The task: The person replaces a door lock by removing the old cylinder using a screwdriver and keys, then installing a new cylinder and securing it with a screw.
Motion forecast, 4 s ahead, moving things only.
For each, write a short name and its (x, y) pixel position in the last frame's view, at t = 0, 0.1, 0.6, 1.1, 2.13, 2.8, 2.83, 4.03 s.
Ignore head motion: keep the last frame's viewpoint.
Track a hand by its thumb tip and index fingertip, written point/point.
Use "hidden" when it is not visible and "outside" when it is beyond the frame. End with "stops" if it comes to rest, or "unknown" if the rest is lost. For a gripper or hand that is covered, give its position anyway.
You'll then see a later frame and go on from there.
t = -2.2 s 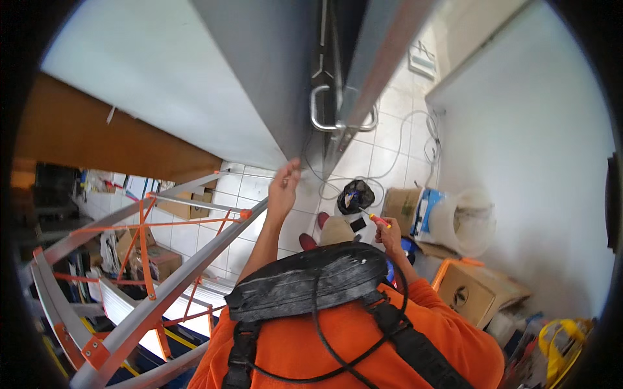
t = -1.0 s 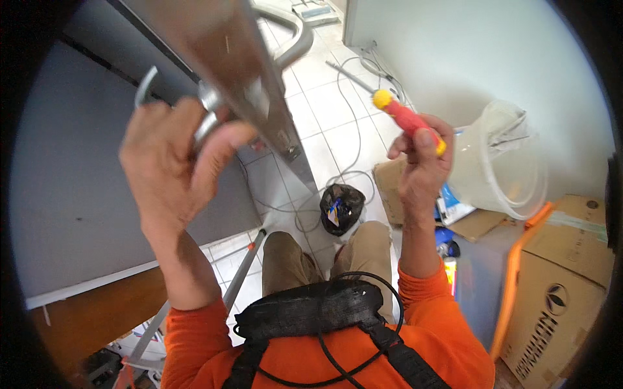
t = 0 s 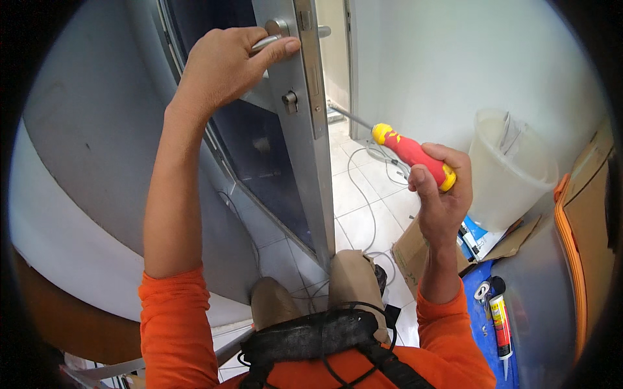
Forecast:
red and yellow screwdriver: (394, 141) (389, 143) (380, 140) (381, 136) (380, 136) (369, 140) (373, 138) (369, 127)
aluminium door with dark glass: (263, 122) (262, 119) (256, 122) (238, 114) (238, 114) (237, 117) (238, 118) (236, 111)
left hand: (298, 49)/(268, 50) (299, 48)/(270, 48) (291, 51)/(261, 50) (353, 124)/(373, 110) (359, 124)/(378, 116) (322, 159)/(289, 120) (322, 159)/(288, 120) (324, 139)/(275, 103)
right hand: (412, 168)/(426, 150) (407, 169)/(420, 150) (397, 169)/(411, 145) (408, 156)/(425, 134) (404, 159)/(422, 129) (384, 164)/(369, 121) (384, 162)/(370, 120) (392, 155)/(377, 126)

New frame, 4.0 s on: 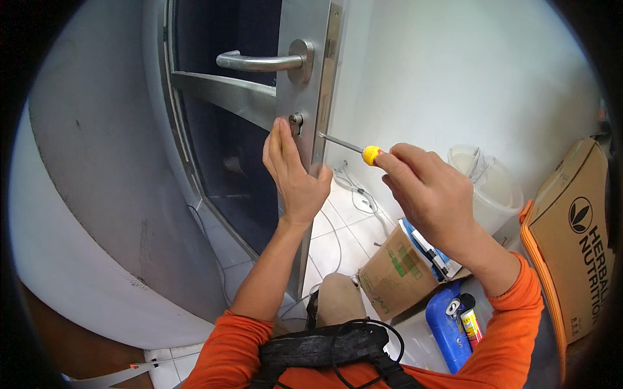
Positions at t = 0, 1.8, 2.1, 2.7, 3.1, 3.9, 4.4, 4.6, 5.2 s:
red and yellow screwdriver: (373, 156) hidden hidden (381, 339) (381, 339) hidden hidden hidden hidden
aluminium door with dark glass: (245, 122) hidden hidden hidden (268, 209) (255, 139) (243, 110) (240, 111) (247, 110)
bunch of keys: hidden hidden hidden (359, 374) (370, 341) (276, 204) (262, 130) (263, 130) (267, 128)
right hand: (390, 182)/(383, 155) (367, 287)/(361, 288) (376, 318)/(373, 317) (360, 373)/(362, 380) (369, 341)/(372, 342) (293, 200)/(298, 183) (279, 189)/(300, 167) (277, 190)/(297, 170) (274, 192)/(294, 173)

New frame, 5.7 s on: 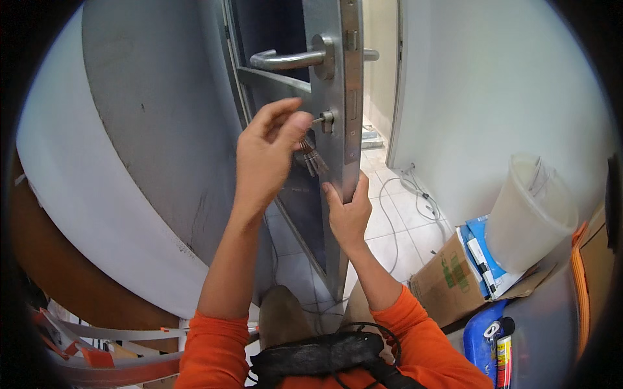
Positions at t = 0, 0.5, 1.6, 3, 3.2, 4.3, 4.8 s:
aluminium door with dark glass: (307, 102) (297, 103) (298, 101) (291, 112) (297, 111) (338, 160) hidden
bunch of keys: (310, 148) (285, 141) (289, 130) (284, 144) (278, 123) (400, 57) (400, 57)
long grey cable: (394, 233) (394, 233) (394, 233) (394, 233) (394, 233) hidden (387, 260)
left hand: (300, 112)/(302, 112) (296, 102)/(294, 135) (299, 140)/(293, 109) (281, 110)/(284, 134) (299, 120)/(290, 129) (350, 56)/(333, 39) unknown
right hand: (326, 184)/(348, 166) (316, 189)/(338, 170) (313, 191)/(336, 170) (308, 190)/(333, 165) (316, 191)/(341, 166) (374, 175)/(379, 159) (381, 280)/(378, 273)

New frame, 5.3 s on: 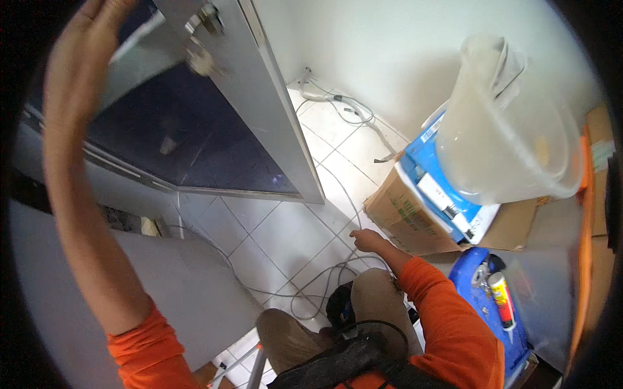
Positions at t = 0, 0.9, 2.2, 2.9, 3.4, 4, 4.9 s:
bunch of keys: (201, 58) (201, 58) (201, 58) (201, 58) (201, 58) (229, 18) (233, 8)
long grey cable: (357, 229) (306, 95) stops
right hand: (358, 241)/(355, 237) (372, 272)/(369, 268) (387, 146)/(383, 150) (355, 120)/(350, 121) (290, 30)/(294, 34) outside outside

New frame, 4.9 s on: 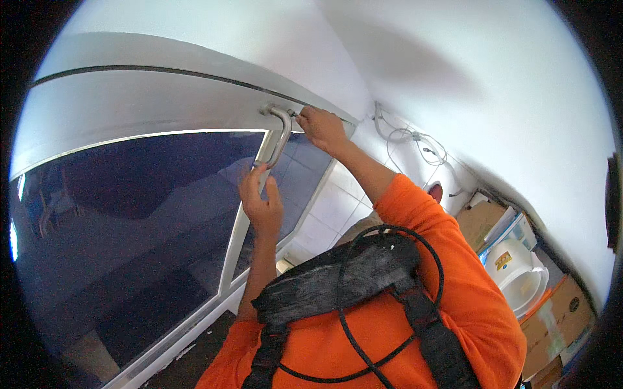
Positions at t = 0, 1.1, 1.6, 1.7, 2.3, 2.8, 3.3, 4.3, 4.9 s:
aluminium door with dark glass: (200, 204) (196, 202) (196, 202) (191, 198) (255, 178) (305, 209) (346, 285) (390, 372) (379, 373)
bunch of keys: (298, 117) (292, 122) (294, 121) (292, 129) (383, 327) (398, 363) stops
left hand: (272, 179)/(263, 166) (313, 245)/(313, 240) (287, 158)/(277, 148) (296, 134)/(281, 129) (297, 122)/(287, 128) (336, 150)/(305, 147) (384, 240)/(352, 236) (414, 353)/(403, 351) (390, 383)/(385, 374)
right hand: (297, 119)/(304, 119) (297, 120)/(303, 119) (300, 119)/(304, 112) (313, 119)/(316, 107) (421, 277)/(422, 274) (386, 311)/(387, 309) (424, 329)/(426, 327) (443, 320)/(446, 309) (404, 338)/(397, 336)

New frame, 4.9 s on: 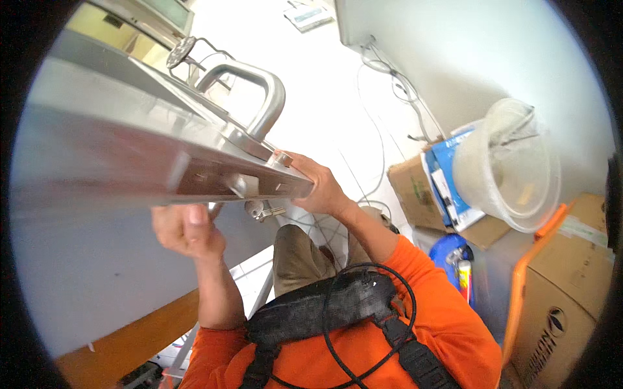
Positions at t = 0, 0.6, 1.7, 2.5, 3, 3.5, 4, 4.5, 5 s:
aluminium door with dark glass: (195, 151) (244, 174) (255, 189) (286, 196) (275, 200) (269, 205) (267, 202) (265, 204) (211, 210)
bunch of keys: (261, 209) (261, 209) (290, 208) (454, 272) (458, 267) hidden hidden hidden hidden
oval metal keyhole cover plate: (455, 254) (455, 254) (455, 254) (455, 254) (455, 254) (455, 254) (453, 253) (463, 254) (323, 183)
left hand: (195, 199)/(204, 189) (254, 227)/(220, 230) (284, 216)/(282, 216) (295, 179)/(257, 197) (284, 199)/(239, 204) (276, 208)/(233, 215) (270, 203)/(225, 213) (269, 207)/(227, 221) (265, 214)/(213, 239)
right hand: (288, 191)/(281, 151) (271, 193)/(272, 177) (302, 197)/(311, 162) (440, 246)/(442, 243) (455, 272)/(462, 267) (454, 262)/(458, 260) (452, 261)/(458, 260) (468, 254)/(467, 249) (334, 175)/(331, 167)

